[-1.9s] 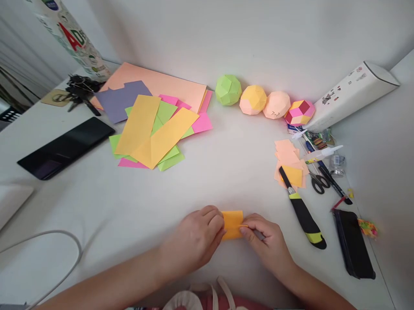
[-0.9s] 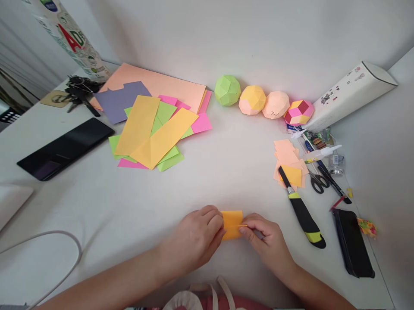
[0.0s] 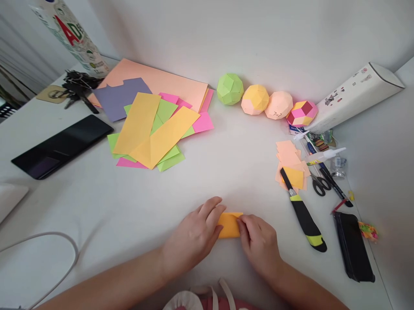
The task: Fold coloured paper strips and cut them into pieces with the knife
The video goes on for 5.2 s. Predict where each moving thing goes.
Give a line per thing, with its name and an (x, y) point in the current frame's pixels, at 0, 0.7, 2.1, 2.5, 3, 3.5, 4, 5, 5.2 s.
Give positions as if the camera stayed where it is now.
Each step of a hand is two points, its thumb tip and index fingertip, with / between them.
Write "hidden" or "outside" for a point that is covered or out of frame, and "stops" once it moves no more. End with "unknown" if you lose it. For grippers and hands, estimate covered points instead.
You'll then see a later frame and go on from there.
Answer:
folded orange paper strip: (230, 226) (229, 224) (231, 224) (231, 224) (232, 224) (231, 224) (234, 225) (234, 224) (229, 238)
left hand: (217, 221)/(226, 208) (221, 248)/(227, 238) (224, 245)/(227, 231) (223, 246)/(228, 229) (223, 243)/(229, 226) (220, 237)/(225, 232) (218, 228)/(220, 232) (223, 225)/(224, 232) (219, 234)/(219, 245)
right hand: (244, 220)/(238, 223) (245, 219)/(238, 222) (244, 220)/(242, 216) (247, 223)/(238, 219) (245, 224)/(238, 222) (240, 223)/(238, 225) (241, 226)/(241, 207) (245, 235)/(240, 239) (237, 236)/(231, 243)

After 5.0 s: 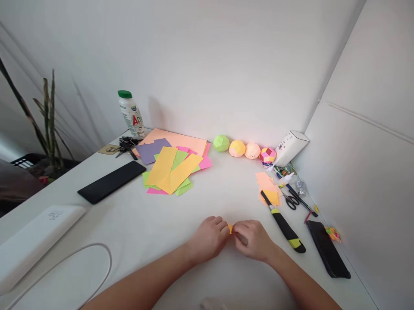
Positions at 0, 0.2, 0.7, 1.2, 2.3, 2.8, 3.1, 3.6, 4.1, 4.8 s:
folded orange paper strip: (230, 229) (228, 234) (228, 237) (232, 244) (230, 226) (234, 225) (231, 228) (230, 225) (230, 229) (229, 230)
left hand: (222, 233)/(223, 239) (221, 233)/(221, 239) (223, 231)/(217, 235) (226, 237)/(224, 243) (228, 239)/(224, 240) (232, 234)/(228, 226) (229, 231)/(221, 238) (225, 227)/(217, 237) (211, 225)/(218, 231) (228, 219)/(225, 214)
right hand: (239, 233)/(236, 239) (233, 230)/(229, 237) (248, 220)/(244, 221) (235, 239)/(236, 244) (231, 240)/(231, 223) (237, 235)/(237, 222) (236, 237)/(234, 223) (242, 239)/(234, 220) (236, 226)/(235, 229) (239, 229)/(236, 232)

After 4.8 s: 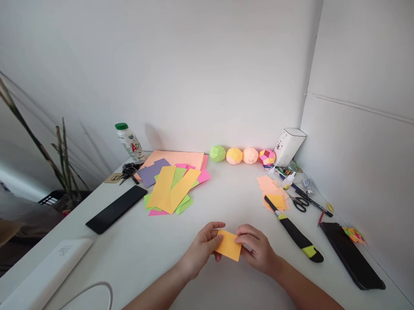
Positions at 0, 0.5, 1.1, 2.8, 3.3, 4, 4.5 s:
folded orange paper strip: (229, 245) (230, 239) (228, 236) (220, 234) (214, 236) stops
bunch of multicoloured folded paper pieces: (354, 235) (354, 235) (354, 235) (344, 226) (219, 236) (228, 239) (231, 249)
left hand: (226, 233)/(225, 227) (227, 239)/(228, 242) (220, 237)/(228, 228) (217, 249)/(222, 252) (234, 249)/(234, 232) (234, 249)/(237, 245) (229, 254)/(236, 254)
right hand: (240, 243)/(236, 246) (238, 240)/(240, 247) (241, 238)/(235, 246) (344, 226)/(341, 219) (236, 254)/(228, 258) (235, 252)/(238, 248) (231, 264)/(230, 256)

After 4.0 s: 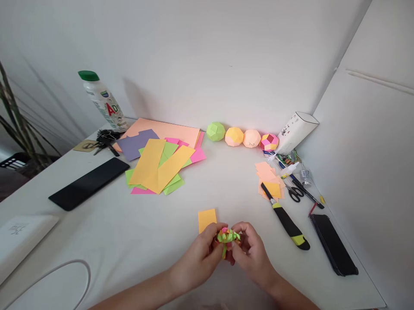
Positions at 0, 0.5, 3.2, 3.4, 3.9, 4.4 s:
bunch of multicoloured folded paper pieces: (228, 239) (229, 248) hidden (220, 236) (214, 229) (234, 239)
right hand: (228, 241)/(232, 237) (223, 253)/(223, 245) unknown

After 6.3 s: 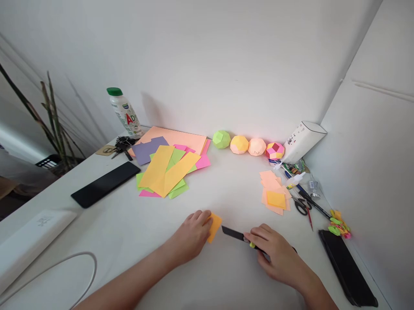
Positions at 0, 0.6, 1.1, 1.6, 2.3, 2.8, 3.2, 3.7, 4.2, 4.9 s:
folded orange paper strip: (213, 227) (214, 230) (215, 232) (215, 231) (220, 233) (220, 232) (220, 233) (219, 232) stops
black and lime utility knife: (257, 245) (257, 255) (263, 254) (262, 255) (256, 269) (254, 269) (249, 265) (250, 257) (252, 253) (248, 243)
left hand: (204, 231)/(211, 230) (205, 229)/(217, 228) (207, 231)/(218, 231) (214, 245)/(217, 233) (212, 238)/(221, 229) (209, 238)/(221, 227) (209, 238)/(221, 227) (211, 238)/(220, 227) (212, 241)/(220, 230) (209, 241)/(210, 241)
right hand: (263, 250)/(241, 238) (259, 264)/(238, 254) (264, 261)/(241, 253) (264, 262)/(241, 252) (264, 275)/(241, 259) (268, 284)/(241, 261) (262, 276)/(236, 251) (259, 268)/(236, 247) (256, 260)/(235, 240) (252, 250)/(234, 230)

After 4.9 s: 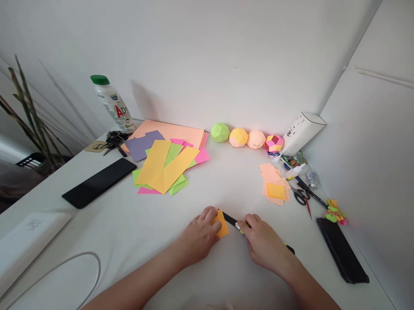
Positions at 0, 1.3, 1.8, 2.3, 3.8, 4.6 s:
black and lime utility knife: (251, 234) (268, 239) (264, 235) (264, 233) (262, 256) (259, 261)
left hand: (214, 234)/(215, 234) (219, 240)/(220, 228) (221, 232)/(221, 229) (218, 232)/(221, 231) (220, 232)/(220, 233) (216, 229)/(220, 226)
right hand: (256, 241)/(237, 223) (273, 247)/(248, 239) (271, 243)/(246, 233) (271, 241)/(246, 232) (265, 259)/(246, 253) (261, 261)/(246, 257)

